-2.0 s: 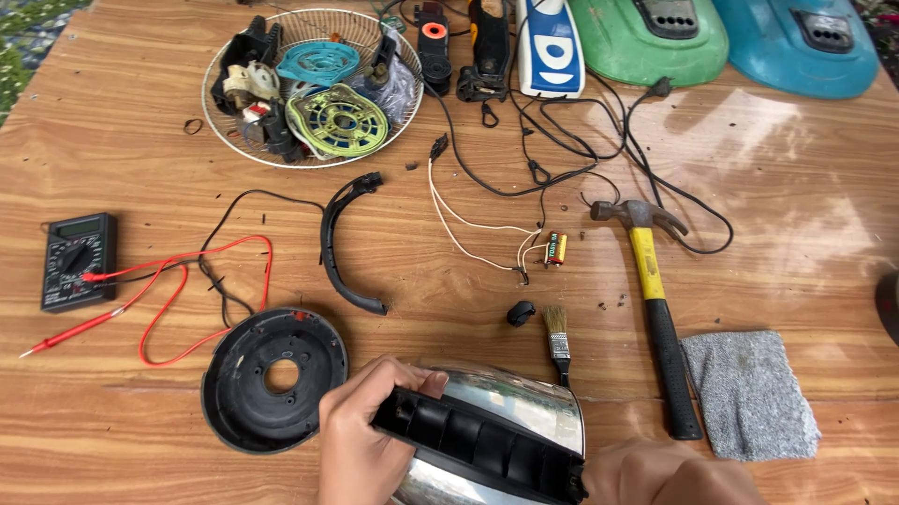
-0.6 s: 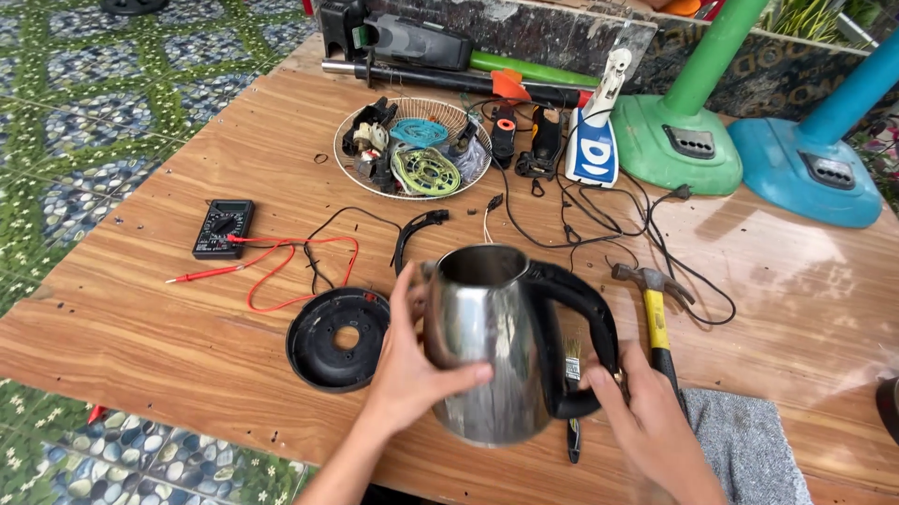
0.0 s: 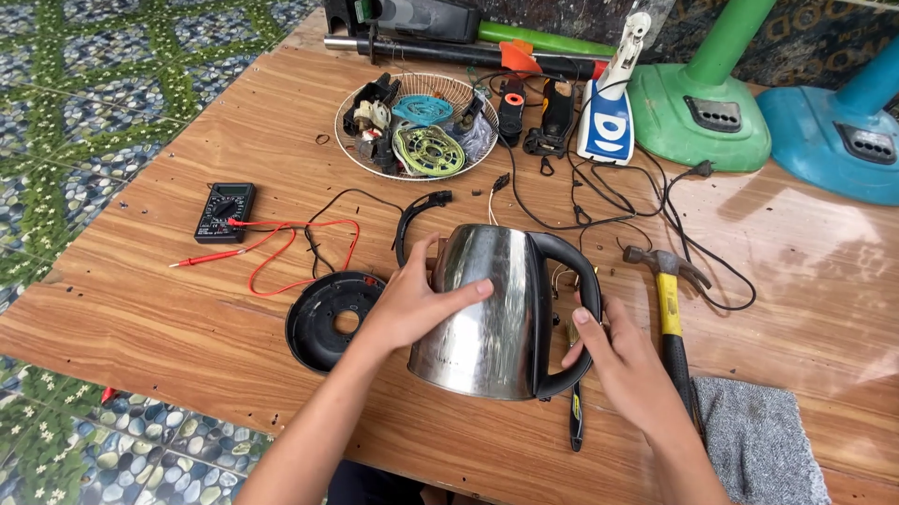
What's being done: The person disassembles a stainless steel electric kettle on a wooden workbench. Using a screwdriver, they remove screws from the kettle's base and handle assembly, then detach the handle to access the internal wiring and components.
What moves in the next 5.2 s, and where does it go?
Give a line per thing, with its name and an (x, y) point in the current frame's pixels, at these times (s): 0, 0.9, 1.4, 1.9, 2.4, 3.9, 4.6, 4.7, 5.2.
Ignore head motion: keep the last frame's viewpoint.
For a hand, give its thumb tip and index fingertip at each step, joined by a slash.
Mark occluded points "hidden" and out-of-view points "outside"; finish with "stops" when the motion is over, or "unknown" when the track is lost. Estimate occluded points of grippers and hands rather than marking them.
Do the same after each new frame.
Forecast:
stainless steel electric kettle: (489, 311) (491, 353) (489, 365) (490, 378) (483, 371) (483, 382) (486, 387) (485, 386) (501, 384)
clear-handled tester screwdriver: hidden (605, 416) (603, 439) (599, 455) (637, 457) (633, 411) (644, 418) stops
small black plastic switch cap: (553, 335) (553, 335) (553, 335) (553, 335) (553, 335) (553, 335) (555, 347) (560, 355) (645, 348)
left hand: (487, 288)/(437, 233) (485, 411)/(427, 274) (515, 414)/(459, 304) (509, 424)/(453, 309) (505, 429)/(449, 315) (493, 448)/(450, 321) (492, 455)/(452, 323) (494, 451)/(449, 324) (543, 444)/(452, 331)
right hand: (577, 311)/(569, 312) (563, 415)/(575, 410) (566, 440)/(575, 407) (567, 458)/(588, 425) (579, 452)/(587, 405) (608, 417)/(618, 387) (555, 373)/(559, 358) (548, 383)/(561, 361) (644, 370)/(629, 335)

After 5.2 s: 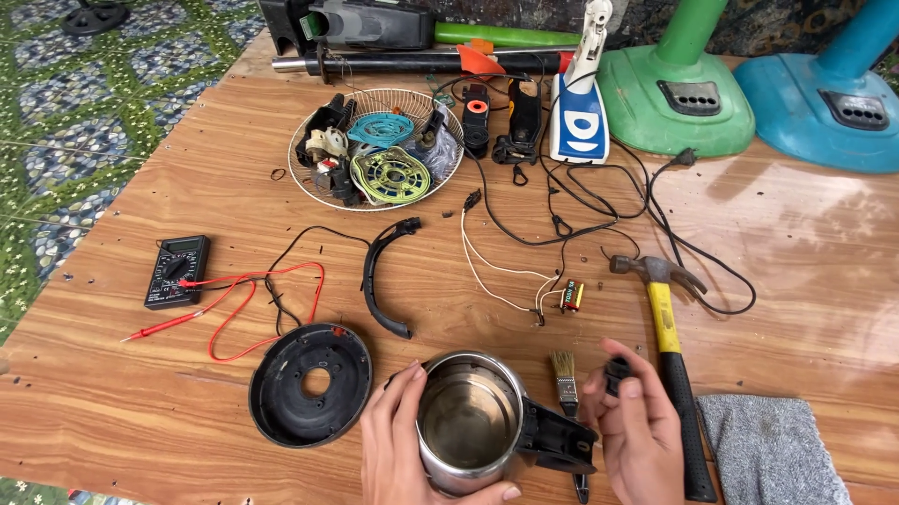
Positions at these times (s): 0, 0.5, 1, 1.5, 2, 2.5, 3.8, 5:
stainless steel electric kettle: (475, 424) (446, 434) (454, 432) (440, 446) (447, 456) (431, 472) (426, 459) (419, 461)
small black plastic switch cap: (618, 375) (536, 386) (552, 395) stops
black kettle switch with white wires: (489, 265) (489, 265) (478, 234) (589, 212) (775, 321) (548, 399) (538, 450) (545, 461)
left hand: (526, 483)/(417, 372) (400, 434)/(396, 401) (415, 447)/(405, 426) (400, 439)/(403, 430) (480, 497)/(397, 414) (437, 495)/(363, 404) (455, 502)/(375, 403) outside/(371, 408)
right hand: (628, 383)/(610, 344) (520, 394)/(532, 365) (476, 259)/(482, 248) (607, 250)/(604, 235) (740, 390)/(777, 327) (588, 452)/(577, 421) (584, 460)/(568, 452) (568, 459)/(598, 494)

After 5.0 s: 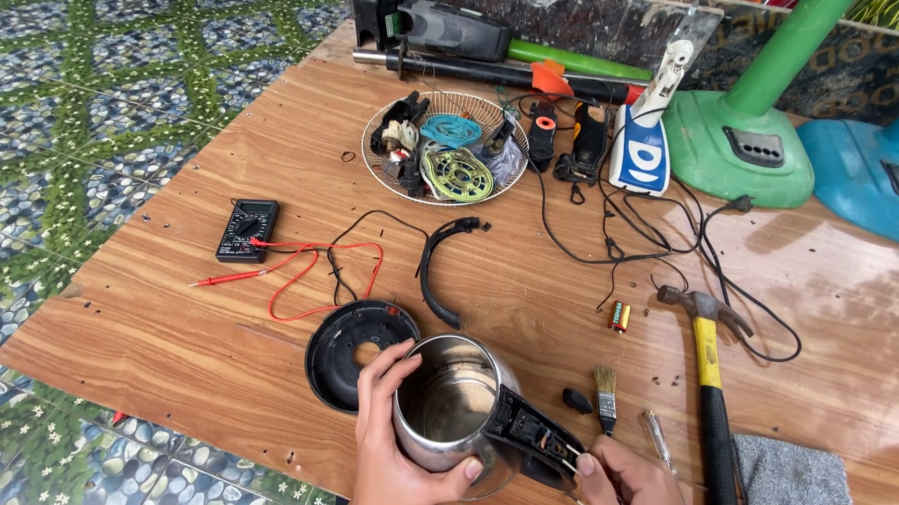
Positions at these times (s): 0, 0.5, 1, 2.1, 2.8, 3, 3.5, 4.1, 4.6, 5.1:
stainless steel electric kettle: (459, 412) (462, 404) (481, 404) (486, 366) (486, 360) (484, 361) (482, 363) (473, 367) (474, 368) (483, 368)
black kettle switch with white wires: (556, 452) (564, 454) (572, 461) (572, 451) (575, 449) (574, 449) (572, 449) (567, 446) (540, 472) (541, 476)
left hand: (479, 460)/(421, 360) (483, 454)/(425, 357) (504, 457)/(446, 361) (566, 436)/(546, 417) (568, 429)/(566, 417) (565, 433)/(554, 419) (569, 435)/(561, 413) (562, 446)/(559, 423) (553, 448)/(551, 375) (556, 450)/(556, 380)
right hand: (581, 452)/(605, 491) (588, 460)/(603, 489) (591, 464)/(606, 489) (576, 469)/(578, 485) (576, 454)/(605, 494) (573, 451)/(603, 495) (573, 453)/(602, 495) (570, 495)/(564, 460) (556, 480)/(562, 458) (552, 484)/(550, 463)

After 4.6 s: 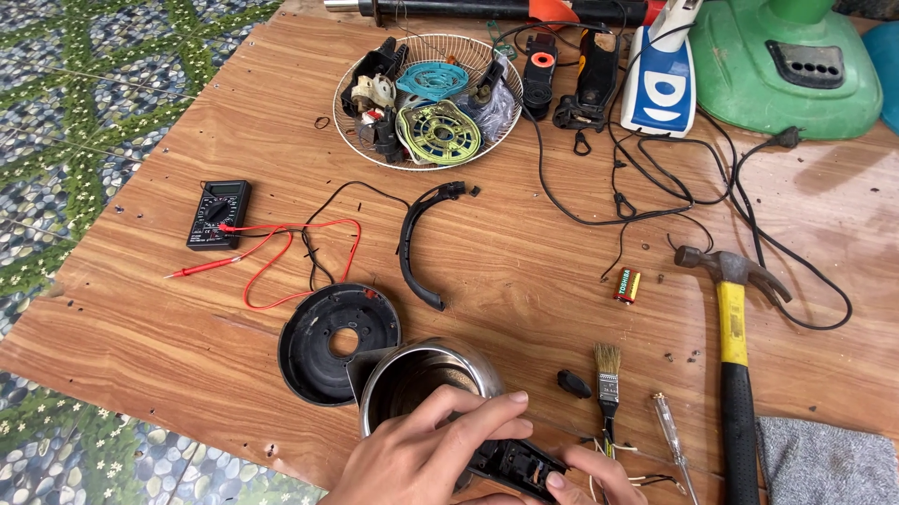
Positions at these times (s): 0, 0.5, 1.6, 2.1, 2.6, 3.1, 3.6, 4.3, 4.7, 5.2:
stainless steel electric kettle: (427, 396) (430, 402) (441, 397) (440, 397) (449, 396) (440, 404) (440, 397) (446, 388) (440, 384) (439, 385)
black kettle switch with white wires: (534, 474) (531, 482) (536, 486) (537, 488) (557, 504) (583, 504) (582, 504) (579, 490) (542, 480) (534, 479)
tiny dark screw: (669, 356) (669, 356) (669, 356) (669, 356) (669, 356) (669, 356) (669, 356) (635, 370) hidden hidden
left hand: (511, 496)/(521, 398) outside/(519, 412) (518, 476)/(521, 465) (512, 478)/(525, 483) (536, 497)/(530, 479) outside/(519, 483) (524, 501)/(514, 477) (538, 489)/(525, 471) (533, 477)/(522, 471) (530, 473)/(522, 470)
right hand: (550, 483)/(557, 459) (543, 493)/(543, 467) (531, 487)/(528, 465) (533, 490)/(532, 464) outside/(570, 496) outside outside/(631, 400) (638, 383)/(630, 371) (556, 493)/(552, 486) (547, 474)/(537, 473)

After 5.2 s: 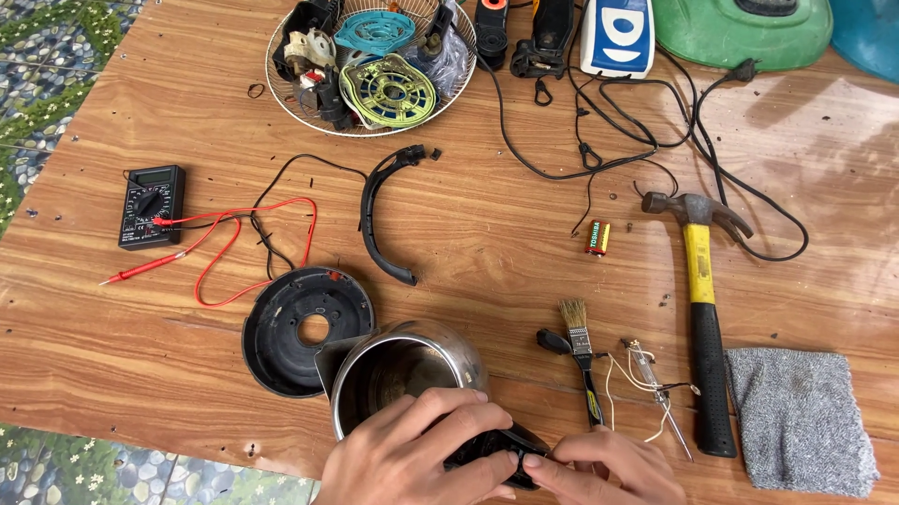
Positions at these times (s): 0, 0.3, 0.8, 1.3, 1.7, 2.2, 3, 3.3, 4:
clear-handled tester screwdriver: (652, 389) (652, 389) (652, 389) (646, 372) (723, 354) (825, 326) (727, 486) (660, 456) (648, 455)
black kettle switch with white wires: (520, 466) (524, 465) (574, 470) (579, 475) (579, 486) (577, 486) (573, 476) (558, 476) (562, 477)
left hand: (515, 464)/(507, 460) (517, 462)/(508, 456) (528, 469)/(523, 456) (534, 478)/(525, 463) (523, 487)/(513, 469) (526, 484)/(508, 472) (524, 484)/(516, 463) stops
right hand: (533, 455)/(522, 458) (550, 465)/(531, 456) (740, 431)/(722, 427) (659, 406)/(673, 399) (737, 409)/(746, 390) (847, 360)/(851, 338) outside/(693, 422) (660, 463)/(648, 405) (653, 469)/(645, 391)

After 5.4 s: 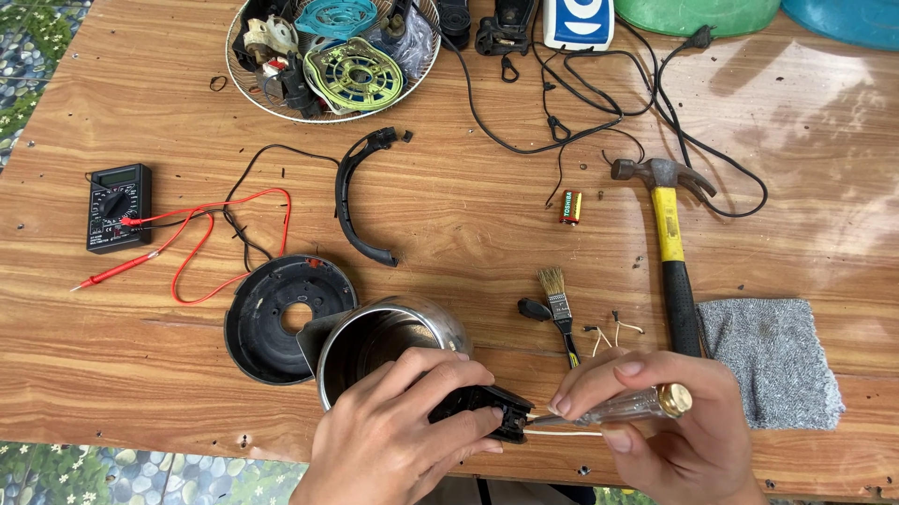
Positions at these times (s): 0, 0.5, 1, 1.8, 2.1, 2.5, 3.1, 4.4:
clear-handled tester screwdriver: (615, 410) (611, 431) (592, 453) (569, 445) (560, 439) (556, 452) (551, 452) (535, 449)
right hand: (616, 433)/(631, 376) (606, 454)/(620, 400) (560, 466)/(605, 457) (571, 479)/(584, 461) (568, 468)/(590, 446) (598, 468)/(595, 461) (577, 452)/(637, 490) (572, 446)/(605, 462)

